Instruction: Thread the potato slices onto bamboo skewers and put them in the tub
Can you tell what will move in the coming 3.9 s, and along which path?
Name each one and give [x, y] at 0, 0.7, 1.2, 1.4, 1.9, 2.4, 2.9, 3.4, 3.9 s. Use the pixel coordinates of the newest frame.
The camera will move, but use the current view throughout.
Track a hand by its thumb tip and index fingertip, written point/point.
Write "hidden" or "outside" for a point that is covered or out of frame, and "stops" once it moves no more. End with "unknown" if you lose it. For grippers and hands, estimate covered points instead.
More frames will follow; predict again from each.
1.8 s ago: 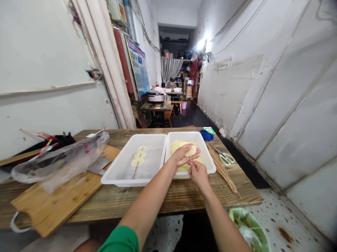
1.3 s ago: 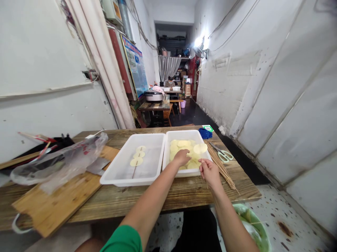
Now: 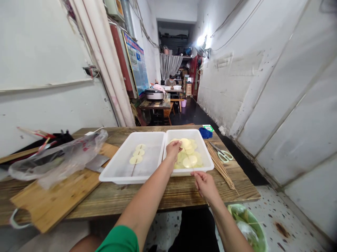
round potato slice: [181, 145] [186, 144] [188, 145] [188, 145] [188, 144] [187, 144] stops
right hand: [194, 172]/[190, 174] [193, 171]/[189, 173] [194, 169]/[190, 171] [193, 171]/[190, 173] [193, 171]/[190, 173] [192, 171]/[190, 173] [192, 169]/[189, 166] stops

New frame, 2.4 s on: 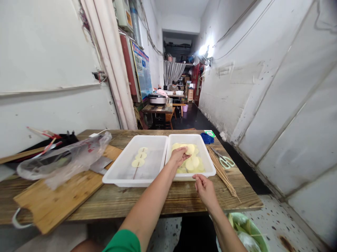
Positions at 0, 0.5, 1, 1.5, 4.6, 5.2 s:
right hand: [195, 176]/[192, 178] [195, 174]/[191, 171] [195, 175]/[191, 171] [194, 173]/[191, 171] [197, 174]/[193, 171] [198, 172]/[194, 169]

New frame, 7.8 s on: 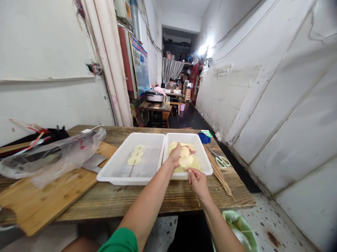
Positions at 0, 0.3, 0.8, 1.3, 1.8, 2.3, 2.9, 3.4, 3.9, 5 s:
bamboo skewer with potato slices: [187, 166] [186, 165] [185, 156] [185, 157] [185, 160] [183, 165] [193, 156] [192, 157] [205, 155] [199, 169]
round potato slice: [184, 152] [182, 152] [184, 144] [184, 144] [183, 146] [181, 152] [190, 144] [188, 145] [204, 143] [194, 158]
round potato slice: hidden hidden hidden hidden hidden hidden hidden hidden [194, 165] [184, 150]
left hand: [178, 142]/[187, 146] [176, 142]/[186, 145] [177, 140]/[188, 145] [181, 143]/[189, 147] [175, 139]/[185, 141] [176, 142]/[184, 145] [181, 140]/[191, 143] [189, 147]/[191, 144] [191, 163]/[191, 159] [185, 144]/[182, 147]
right hand: [188, 169]/[184, 170] [187, 168]/[183, 170] [186, 161]/[182, 164] [186, 161]/[183, 166] [187, 168]/[183, 172] [185, 172]/[181, 178] [195, 164]/[191, 163] [194, 164]/[190, 164] [205, 162]/[202, 163] [202, 177]/[199, 180]

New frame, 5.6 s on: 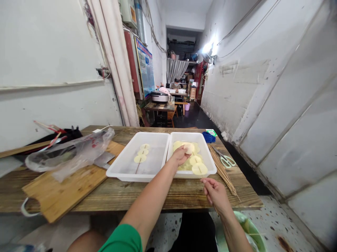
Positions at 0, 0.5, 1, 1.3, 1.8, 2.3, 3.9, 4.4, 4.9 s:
bamboo skewer with potato slices: [201, 172] [199, 173] [198, 171] [198, 171] [198, 170] [198, 170] [195, 170] [195, 167] [191, 162]
round potato slice: [195, 161] [193, 161] [192, 160] [192, 160] [193, 160] [193, 160] [190, 159] [190, 156] [189, 152]
right hand: [202, 179]/[200, 182] [202, 180]/[199, 182] [201, 178]/[198, 181] [200, 178]/[198, 181] [200, 178]/[198, 181] [200, 177]/[198, 182] [199, 179]/[195, 178] [197, 174]/[195, 180] [193, 170]/[190, 176]

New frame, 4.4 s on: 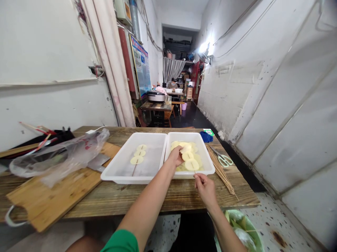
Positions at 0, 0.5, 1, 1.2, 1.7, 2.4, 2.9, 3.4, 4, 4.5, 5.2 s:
bamboo skewer with potato slices: [193, 167] [189, 162] [189, 163] [188, 162] [187, 159] [187, 158] [187, 158] [187, 160] [186, 160] [186, 163] [189, 156]
round potato slice: [188, 157] [187, 152] [186, 153] [186, 152] [185, 149] [185, 149] [185, 147] [184, 149] [183, 150] [181, 153] [187, 146]
round potato slice: [185, 150] [186, 144] [186, 145] [186, 144] [185, 142] [184, 141] [183, 140] [182, 143] [182, 143] [179, 146] [186, 139]
left hand: [184, 148]/[187, 146] [186, 144]/[191, 145] [183, 143]/[190, 144] [184, 143]/[190, 145] [181, 141]/[189, 144] [184, 142]/[190, 145] [180, 140]/[188, 144] [181, 141]/[187, 143] [181, 142]/[187, 143] [175, 139]/[182, 139] [182, 140]/[193, 145]
right hand: [195, 175]/[193, 180] [191, 171]/[189, 176] [192, 172]/[188, 180] [191, 171]/[187, 178] [190, 167]/[187, 174] [188, 166]/[186, 173] [188, 165]/[185, 169] [188, 167]/[187, 172] [188, 167]/[186, 171] [189, 171]/[187, 174] [191, 163]/[189, 170]

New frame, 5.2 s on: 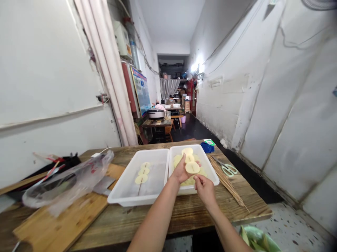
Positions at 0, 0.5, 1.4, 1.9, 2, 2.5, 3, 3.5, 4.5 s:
bamboo skewer with potato slices: [193, 169] [190, 167] [189, 170] [192, 167] [194, 167] [157, 162] [150, 171] [151, 171] [149, 175]
round potato slice: [190, 159] [188, 157] [187, 160] [190, 158] [192, 158] [158, 157] [154, 168] [153, 168] [151, 170]
round potato slice: [187, 152] [185, 152] [184, 155] [187, 151] [189, 151] [158, 153] [157, 167] [156, 166] [154, 164]
left hand: [184, 153]/[195, 158] [190, 158]/[196, 161] [183, 155]/[189, 157] [186, 153]/[192, 156] [191, 156]/[194, 159] [161, 157]/[159, 158] [155, 171]/[152, 170] [161, 157]/[161, 158] [194, 185]/[192, 177]
right hand: [195, 176]/[194, 184] [191, 173]/[190, 179] [192, 176]/[190, 182] [195, 174]/[193, 180] [197, 173]/[194, 179] [201, 202]/[195, 207] [233, 192]/[230, 191] [229, 181]/[230, 186] [232, 178]/[233, 183]

